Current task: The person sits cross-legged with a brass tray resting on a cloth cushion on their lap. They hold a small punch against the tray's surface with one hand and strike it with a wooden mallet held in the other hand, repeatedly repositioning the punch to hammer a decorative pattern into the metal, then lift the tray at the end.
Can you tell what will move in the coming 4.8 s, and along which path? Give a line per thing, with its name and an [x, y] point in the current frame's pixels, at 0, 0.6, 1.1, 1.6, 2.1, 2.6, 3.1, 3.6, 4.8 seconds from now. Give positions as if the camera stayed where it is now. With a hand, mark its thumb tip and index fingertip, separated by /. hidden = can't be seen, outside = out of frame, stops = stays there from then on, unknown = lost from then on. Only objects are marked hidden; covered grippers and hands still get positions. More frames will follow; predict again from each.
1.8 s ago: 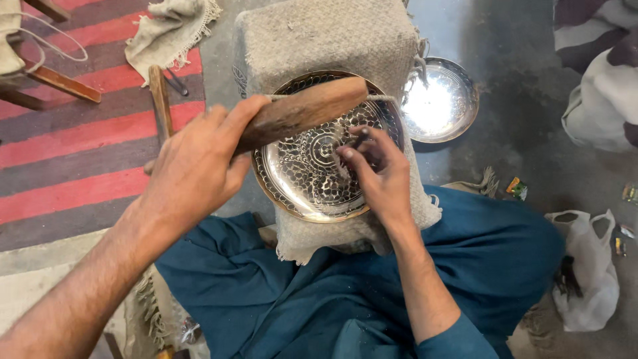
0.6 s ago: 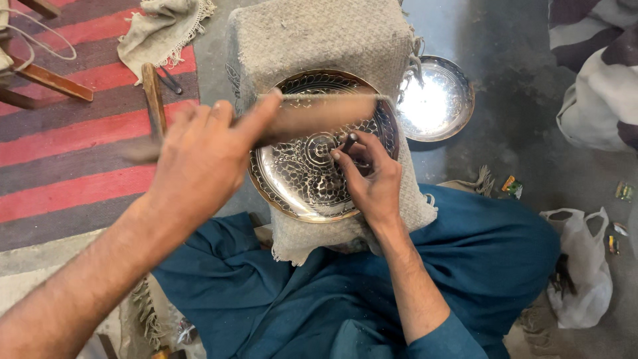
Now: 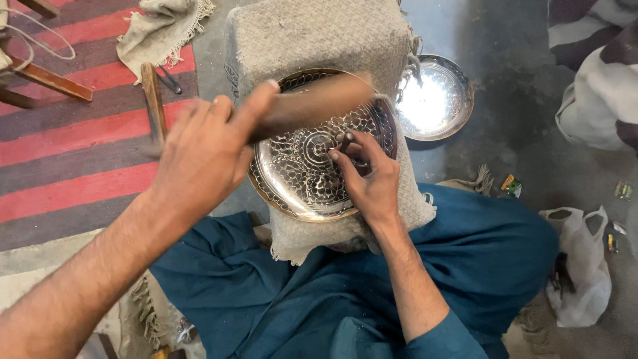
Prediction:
wooden mallet stick: [259, 120] [263, 115] [231, 122] [250, 105] [252, 127] [258, 122] [262, 124] [258, 125] [264, 115]
left hand: [236, 133]/[274, 93] [235, 126]/[272, 91] [230, 121]/[270, 85] [246, 124]/[278, 70] [238, 154]/[249, 103] [247, 146]/[269, 85] [249, 142]/[277, 88] [243, 137]/[275, 95] [235, 127]/[274, 89]

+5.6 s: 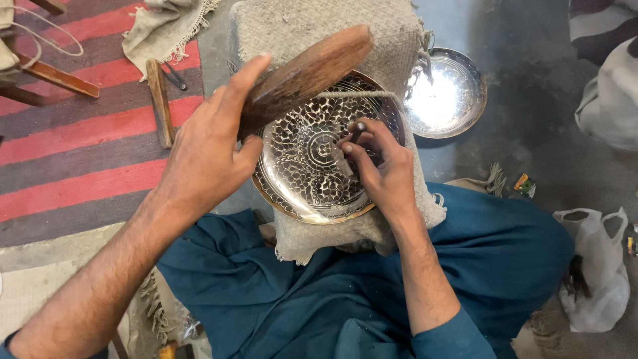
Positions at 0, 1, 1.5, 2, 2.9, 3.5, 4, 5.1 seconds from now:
wooden mallet stick: [269, 100] [268, 146] [266, 134] [265, 138] [267, 134] [260, 130] [268, 121] [265, 146]
small dark metal punch: [354, 137] [355, 143] [355, 143] [355, 143] [353, 145] [352, 145] [353, 140] [355, 151]
left hand: [252, 137]/[264, 62] [254, 176]/[270, 113] [248, 154]/[274, 100] [250, 154]/[276, 101] [241, 146]/[271, 104] [236, 144]/[269, 101] [254, 157]/[258, 89] [248, 177]/[256, 119]
right hand: [349, 146]/[353, 124] [352, 152]/[358, 128] [350, 151]/[358, 126] [348, 153]/[356, 130] [349, 154]/[352, 131] [352, 154]/[352, 129] [350, 150]/[349, 127] [351, 160]/[352, 135]

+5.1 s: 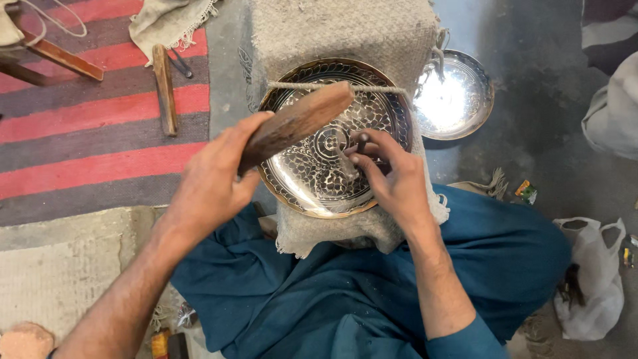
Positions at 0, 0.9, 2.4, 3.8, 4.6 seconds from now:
wooden mallet stick: [271, 138] [270, 143] [277, 130] [253, 134] [271, 165]
left hand: [253, 168]/[264, 110] [260, 160]/[288, 104] [248, 148]/[282, 105] [247, 137]/[287, 94] [265, 197]/[264, 138]

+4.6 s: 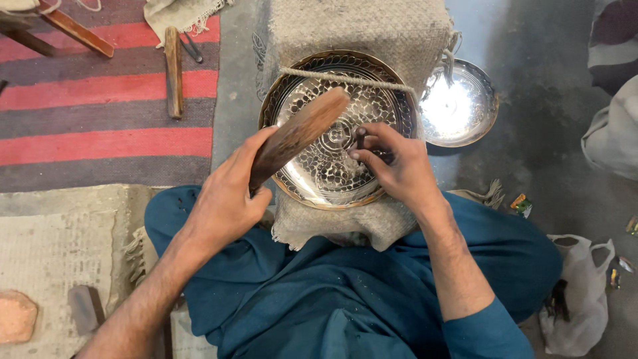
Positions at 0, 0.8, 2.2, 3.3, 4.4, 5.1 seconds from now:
wooden mallet stick: [273, 154] [275, 147] [270, 143] [271, 140] [253, 297] [273, 314]
small dark metal punch: [359, 143] [359, 142] [358, 143] [359, 138] [459, 123] [459, 122]
left hand: [264, 185]/[269, 125] [256, 163]/[280, 111] [253, 161]/[276, 115] [261, 169]/[264, 107] [254, 316]/[273, 281] [289, 174]/[273, 145]
right hand: [358, 153]/[360, 128] [355, 154]/[362, 127] [356, 154]/[360, 129] [356, 149]/[359, 125] [449, 127]/[460, 114] [449, 128]/[459, 113]

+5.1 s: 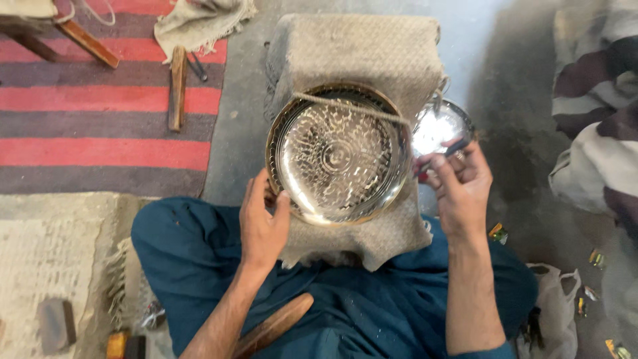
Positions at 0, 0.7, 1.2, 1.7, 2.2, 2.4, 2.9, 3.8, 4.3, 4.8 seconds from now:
wooden mallet stick: [261, 334] [261, 334] [261, 334] [257, 342] [241, 227] [258, 188] [276, 161] [256, 165] [276, 161] [255, 163]
small dark metal punch: [446, 154] [425, 175] [374, 180] [352, 175] [352, 176] [351, 177] [351, 180] stops
left hand: [285, 192]/[272, 163] [343, 182]/[323, 132] [272, 243]/[262, 246] outside/[257, 321] [247, 250]/[252, 200] [254, 211]/[268, 159] [269, 188]/[290, 128] [260, 179]/[295, 133] [262, 182]/[290, 132] [255, 176]/[291, 128]
right hand: [437, 158]/[446, 146] [417, 180]/[423, 165] [370, 187]/[373, 169] [347, 184]/[349, 165] [347, 185]/[351, 166] [346, 185]/[351, 167] stops

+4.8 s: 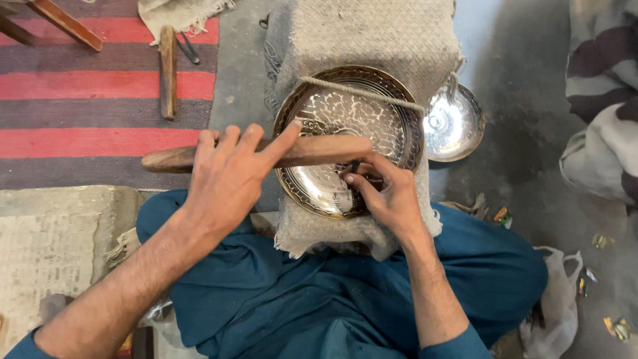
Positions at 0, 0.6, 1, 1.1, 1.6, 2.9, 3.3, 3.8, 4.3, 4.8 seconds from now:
wooden mallet stick: [259, 155] [280, 149] [260, 150] [244, 154] [274, 177] [260, 167] [261, 168] [273, 157] [261, 164] [267, 163]
left hand: [257, 165]/[294, 115] [267, 176]/[288, 114] [253, 161]/[285, 113] [244, 162]/[279, 119] [262, 207]/[278, 150] [257, 177]/[284, 128] [255, 178]/[281, 130] [258, 179]/[277, 125] [252, 173]/[281, 126] [253, 180]/[277, 128]

